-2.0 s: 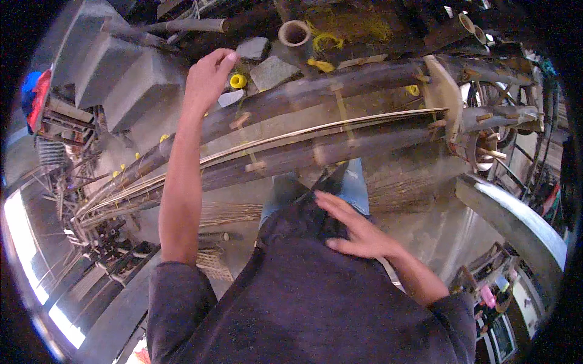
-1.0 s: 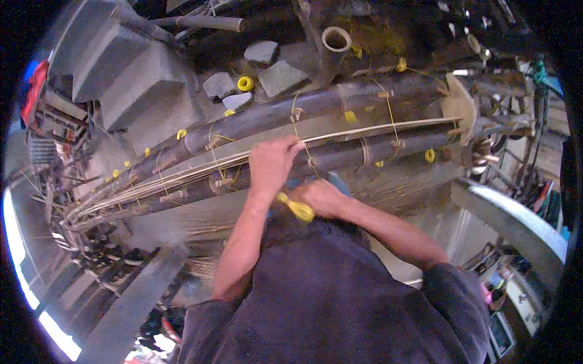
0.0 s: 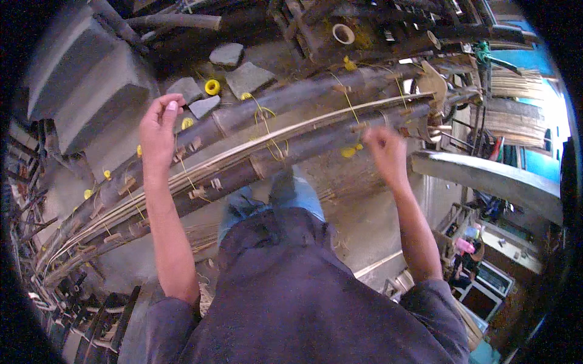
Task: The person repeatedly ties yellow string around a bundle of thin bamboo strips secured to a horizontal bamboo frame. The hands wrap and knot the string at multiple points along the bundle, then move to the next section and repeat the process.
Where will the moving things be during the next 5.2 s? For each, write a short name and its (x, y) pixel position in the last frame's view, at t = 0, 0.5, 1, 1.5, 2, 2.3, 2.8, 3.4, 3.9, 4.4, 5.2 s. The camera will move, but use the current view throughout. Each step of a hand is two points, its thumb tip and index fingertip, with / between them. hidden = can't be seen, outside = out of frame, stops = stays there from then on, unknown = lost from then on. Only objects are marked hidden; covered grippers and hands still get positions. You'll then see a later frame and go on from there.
yellow string bundle: (246, 96) (246, 96) (246, 96) (246, 96) (246, 96) (289, 207) (278, 214) hidden hidden hidden hidden
yellow string bundle: hidden hidden hidden hidden (160, 110) (231, 92) (232, 44) (202, 110) stops
yellow string bundle: hidden hidden hidden hidden hidden hidden hidden hidden (94, 54) (165, 74) hidden
yellow string bundle: (187, 123) (187, 123) (187, 123) (187, 123) (187, 123) (187, 123) (187, 123) (187, 123) (184, 126) (200, 258) hidden
left hand: (177, 97)/(183, 94) (170, 128)/(176, 123) (288, 106)/(287, 100) (257, 64)/(256, 55) (270, 138)/(264, 137) (263, 146)/(255, 146) (227, 64)/(233, 76) (162, 155)/(163, 150) (199, 175)/(195, 173) (177, 115)/(182, 127) (142, 203)/(141, 193)
right hand: (369, 135)/(371, 132) (339, 164)/(340, 162) (377, 94)/(377, 89) (291, 194)/(287, 192) (215, 65)/(224, 65) (261, 171)/(261, 172) (283, 180)/(277, 170) (215, 223)/(216, 211) (158, 99)/(171, 98) (192, 236)/(201, 233) (121, 244)/(119, 240)

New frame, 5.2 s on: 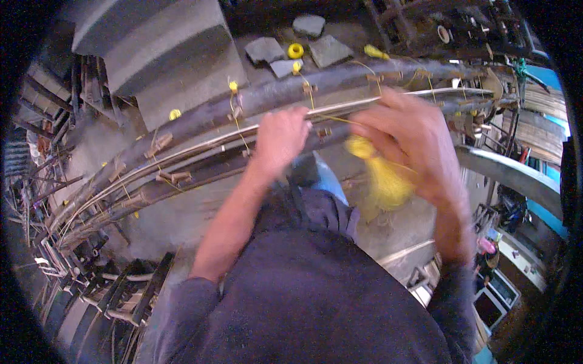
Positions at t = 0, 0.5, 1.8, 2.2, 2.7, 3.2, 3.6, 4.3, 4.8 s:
yellow string bundle: (383, 177) (319, 47) (319, 47) hidden hidden hidden hidden hidden hidden
yellow string bundle: (297, 66) (304, 130) (310, 158) hidden hidden hidden hidden hidden hidden
yellow string bundle: (233, 86) (233, 86) (233, 86) (233, 86) (233, 86) (235, 85) (234, 208) (247, 181) hidden
yellow string bundle: hidden hidden hidden (317, 159) (267, 171) (178, 104) (246, 76) hidden hidden
left hand: (312, 114)/(304, 107) (310, 116)/(302, 116) (182, 112)/(189, 108) (283, 115)/(287, 108) (217, 129)/(217, 121) (250, 130)/(246, 130) (239, 115)/(247, 119) (141, 116)/(146, 109) (159, 158)/(157, 156)
right hand: (338, 138)/(334, 132) (301, 125)/(301, 127) (354, 138)/(355, 135) (319, 106)/(319, 109) (266, 189)/(264, 179) (206, 69)/(225, 68) (237, 205)/(237, 201) (190, 204)/(193, 196) (146, 232)/(146, 225)

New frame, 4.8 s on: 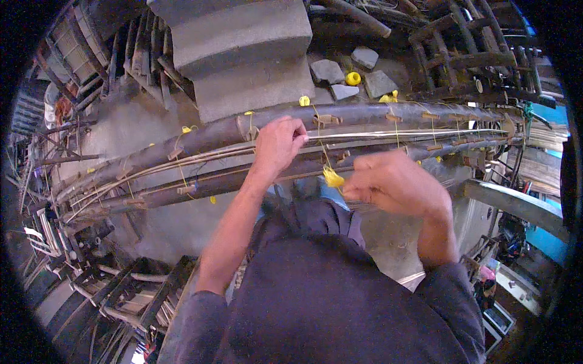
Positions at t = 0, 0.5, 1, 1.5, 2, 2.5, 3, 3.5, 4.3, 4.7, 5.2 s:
yellow string bundle: (333, 178) (375, 195) (323, 46) (315, 69) (326, 99) (326, 99) hidden hidden hidden hidden hidden
yellow string bundle: (304, 100) (304, 100) (291, 162) (280, 218) hidden hidden hidden hidden hidden hidden hidden
yellow string bundle: hidden hidden hidden hidden hidden hidden hidden (183, 121) (219, 88) hidden hidden
left hand: (304, 138)/(299, 135) (296, 111)/(295, 105) (312, 144)/(304, 142) (311, 86)/(306, 93) (213, 120)/(215, 114) (141, 99)/(143, 96) (199, 137)/(200, 122) (256, 146)/(254, 142) (254, 89)/(247, 100) (208, 113)/(207, 105) (149, 155)/(153, 147)
right hand: (351, 200)/(350, 193) (365, 208)/(364, 201) (296, 95)/(298, 101) (292, 207)/(296, 204) (240, 146)/(237, 140) (355, 110)/(364, 101) (262, 221)/(257, 212) (207, 98)/(215, 92) (294, 167)/(289, 160) (241, 220)/(245, 215) (206, 217)/(209, 219)

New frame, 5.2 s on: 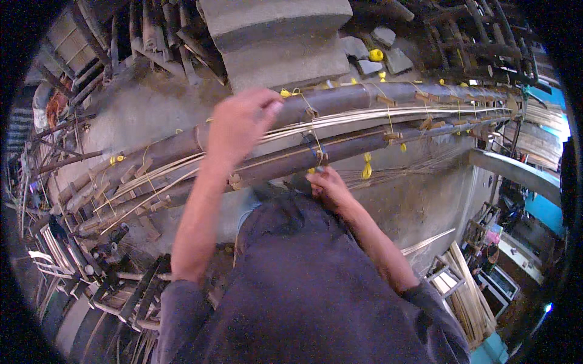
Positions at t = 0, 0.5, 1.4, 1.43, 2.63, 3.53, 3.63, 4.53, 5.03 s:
yellow string bundle: (312, 170) (235, 84) (323, 80) (323, 80) (323, 80) hidden hidden hidden hidden
yellow string bundle: hidden hidden hidden hidden hidden (195, 111) (140, 122) (82, 188) (82, 188)
yellow string bundle: hidden hidden (227, 113) (227, 113) (227, 113) (208, 217) (210, 222) (110, 249) hidden
left hand: (278, 110)/(276, 101) (312, 122)/(307, 122) (245, 81)/(246, 79) (215, 97)/(218, 92) (212, 168)/(206, 153) (215, 147)/(214, 149) (212, 117)/(213, 130) (163, 173)/(164, 163) (158, 175)/(159, 176)
right hand: (318, 184)/(317, 186) (288, 66)/(295, 66) (320, 137)/(314, 128) (326, 134)/(321, 126) (242, 211)/(243, 207) (214, 212)/(219, 207) (215, 217)/(221, 213) (68, 205)/(73, 194) (154, 212)/(159, 210)

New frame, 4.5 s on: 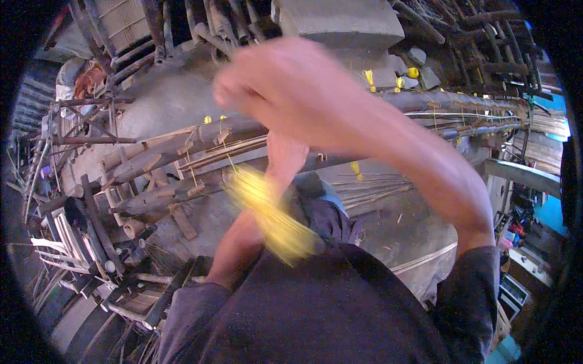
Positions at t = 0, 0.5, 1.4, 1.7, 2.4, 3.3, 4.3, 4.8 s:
yellow string bundle: hidden hidden (226, 119) (226, 119) (233, 235) hidden hidden hidden
yellow string bundle: hidden hidden hidden (232, 196) (227, 110) stops
yellow string bundle: hidden hidden hidden hidden hidden (219, 248) (186, 115) (141, 52)
yellow string bundle: (208, 119) (208, 119) (208, 119) (208, 119) (208, 119) (208, 119) (179, 212) hidden
left hand: (314, 131)/(314, 122) (308, 132)/(301, 135) (195, 97)/(205, 96) (229, 160)/(230, 156) (231, 154)/(229, 156) (201, 169)/(201, 164) (186, 149)/(191, 156) (169, 39)/(171, 50)
right hand: (253, 104)/(264, 95) (296, 171)/(296, 171) (343, 164)/(343, 161) (239, 204)/(240, 196) (223, 209)/(229, 209) (190, 209)/(193, 203) (186, 221)/(195, 218) (197, 253)/(194, 218)

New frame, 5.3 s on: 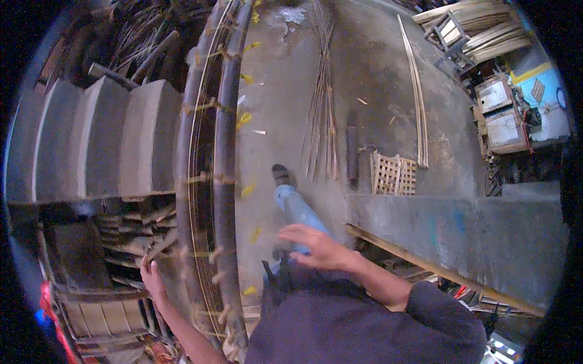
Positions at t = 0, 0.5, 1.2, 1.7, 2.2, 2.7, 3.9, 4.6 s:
long thin bamboo strip: hidden hidden (318, 114) (335, 48) (257, 28) (213, 78) outside outside
left hand: (153, 263)/(146, 257) (272, 112)/(263, 109) (275, 110)/(267, 110) (270, 99)/(260, 95) (263, 186)/(258, 179) (228, 272)/(225, 265) (254, 19)/(254, 19) outside
right hand: (293, 253)/(279, 237) (315, 142)/(316, 147) (314, 128)/(315, 131) (333, 65)/(332, 67) (252, 57)/(248, 59) (206, 137)/(204, 139) (274, 6)/(273, 9) (313, 6)/(314, 9)

